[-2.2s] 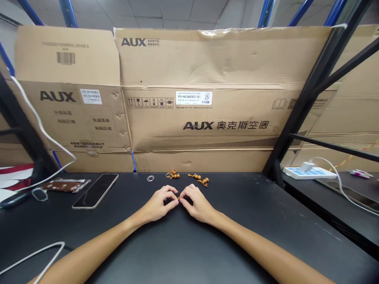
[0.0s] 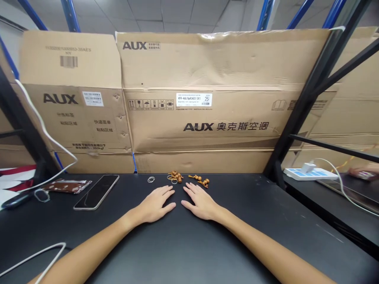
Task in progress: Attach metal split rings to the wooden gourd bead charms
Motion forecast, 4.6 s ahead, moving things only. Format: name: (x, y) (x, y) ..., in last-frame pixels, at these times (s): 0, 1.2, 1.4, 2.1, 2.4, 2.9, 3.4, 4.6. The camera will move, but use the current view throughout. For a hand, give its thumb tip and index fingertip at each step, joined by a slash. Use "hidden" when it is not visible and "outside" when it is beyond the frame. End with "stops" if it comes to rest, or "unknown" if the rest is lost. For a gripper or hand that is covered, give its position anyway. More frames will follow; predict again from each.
wooden gourd bead charm: (204, 183) (204, 183) (204, 183) (204, 183) (198, 187) (186, 195) (184, 196) (181, 196)
metal split ring: (152, 179) (180, 195) (181, 195) (179, 195) (181, 195) (176, 196) (176, 199) (176, 200)
metal split ring: (150, 180) (178, 196) (177, 197) (163, 190) stops
left hand: (175, 205)/(176, 192) (175, 204)/(180, 201) (175, 203)/(178, 201) (169, 195)/(163, 191) (177, 208)/(183, 195) (174, 201)/(179, 199) (174, 199)/(174, 203) (175, 201)/(175, 204)

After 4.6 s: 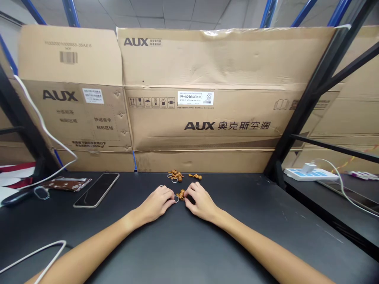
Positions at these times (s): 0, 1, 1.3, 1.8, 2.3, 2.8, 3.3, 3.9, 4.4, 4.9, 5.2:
wooden gourd bead charm: (181, 195) (182, 199) (177, 203) (179, 205) (182, 207) (184, 206) (183, 201) (187, 197) (183, 199) stops
right hand: (187, 198)/(185, 198) (188, 198)/(186, 200) (183, 204)/(182, 206) (183, 200)/(182, 203) (183, 199)/(182, 203) (182, 198)/(181, 202) (185, 195)/(181, 196) (183, 197)/(184, 199) (182, 201)/(179, 201) stops

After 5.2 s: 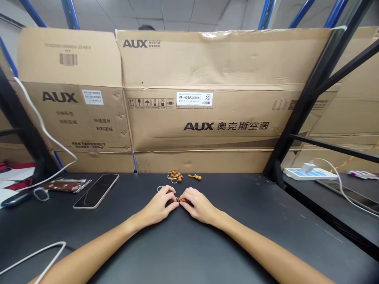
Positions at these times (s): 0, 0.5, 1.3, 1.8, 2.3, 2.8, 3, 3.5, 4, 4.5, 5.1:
wooden gourd bead charm: (182, 200) (182, 202) (185, 195) (182, 192) (181, 182) stops
wooden gourd bead charm: (195, 177) (195, 177) (195, 177) (195, 177) (195, 177) (195, 177) (195, 177) (195, 177) (192, 184) (184, 196) (183, 195)
metal split ring: (178, 200) (177, 199) (178, 200) (179, 196) (175, 185) stops
metal split ring: (160, 189) (160, 189) (160, 189) (160, 189) (160, 189) (160, 189) (160, 189) (160, 189) (168, 194) (176, 200) (175, 201)
left hand: (178, 202)/(176, 206) (175, 202)/(177, 206) (176, 202)/(178, 206) (178, 207)/(177, 208) (178, 206)/(181, 196) (177, 206)/(181, 196) (177, 206)/(181, 196) (178, 204)/(178, 195) (178, 206)/(181, 197) (176, 202)/(176, 204) (176, 202)/(173, 204)
right hand: (181, 202)/(180, 203) (181, 203)/(179, 203) (183, 196)/(181, 197) (181, 201)/(184, 205) (180, 205)/(178, 190) (183, 202)/(182, 188) (182, 203)/(182, 188) (182, 202)/(182, 188) (193, 188)/(194, 190) (186, 197)/(185, 196) (185, 197)/(183, 196)

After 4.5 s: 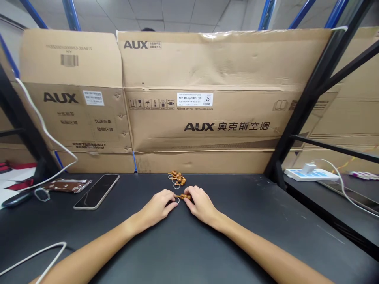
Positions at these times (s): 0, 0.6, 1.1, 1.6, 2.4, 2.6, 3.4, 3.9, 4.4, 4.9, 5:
left hand: (176, 203)/(177, 205) (176, 203)/(174, 205) (176, 202)/(174, 207) (175, 195)/(177, 200) (177, 196)/(178, 202) (177, 198)/(180, 202) (178, 202)/(176, 208) stops

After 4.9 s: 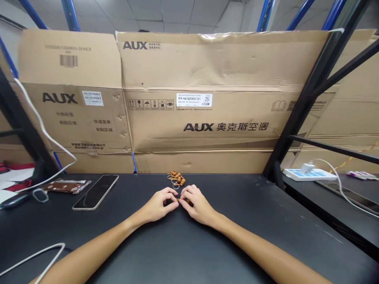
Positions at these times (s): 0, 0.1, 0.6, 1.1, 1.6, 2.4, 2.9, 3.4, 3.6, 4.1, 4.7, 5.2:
wooden gourd bead charm: (179, 200) (179, 200) (179, 200) (180, 198) (181, 198) (180, 185) (178, 183) (178, 183) (178, 183) (178, 183) (178, 183) (178, 187)
metal split ring: (177, 200) (177, 200) (177, 200) (177, 199) (178, 199) (174, 184) stops
left hand: (178, 204)/(178, 207) (178, 203)/(177, 207) (178, 202)/(176, 208) (178, 202)/(176, 208) (177, 202)/(176, 207) (174, 201)/(174, 192) (168, 194)/(165, 183) (168, 193)/(164, 183) unknown
right hand: (181, 200)/(182, 203) (181, 201)/(181, 204) (182, 199)/(182, 202) (183, 197)/(183, 200) (183, 196)/(183, 200) (182, 199)/(182, 192) (191, 192)/(195, 180) unknown

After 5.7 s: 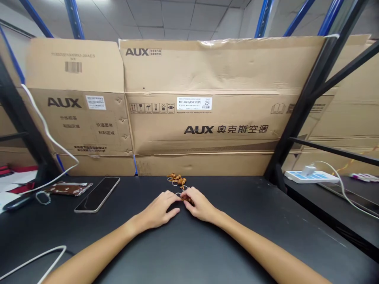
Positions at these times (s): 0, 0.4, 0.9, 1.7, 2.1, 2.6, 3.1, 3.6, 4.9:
wooden gourd bead charm: (183, 182) (183, 182) (183, 182) (183, 182) (183, 182) (183, 182) (183, 182) (183, 182) (179, 204)
wooden gourd bead charm: (187, 198) (185, 202) (187, 203) (183, 203) (185, 202) (188, 203) (189, 203) (193, 199) (203, 197)
metal split ring: (184, 188) (184, 188) (184, 188) (184, 188) (184, 188) (184, 188) (184, 188) (184, 188) (176, 207)
metal split ring: (178, 195) (178, 203) (178, 205) (178, 205) (179, 204) (178, 204) (179, 206) (180, 206) hidden
left hand: (180, 210)/(184, 203) (177, 206)/(177, 207) (178, 208)/(175, 209) (178, 209)/(177, 209) (177, 208)/(178, 209) (178, 210)/(178, 210) (178, 210)/(178, 210) (177, 209)/(180, 212) (175, 203)/(178, 204)

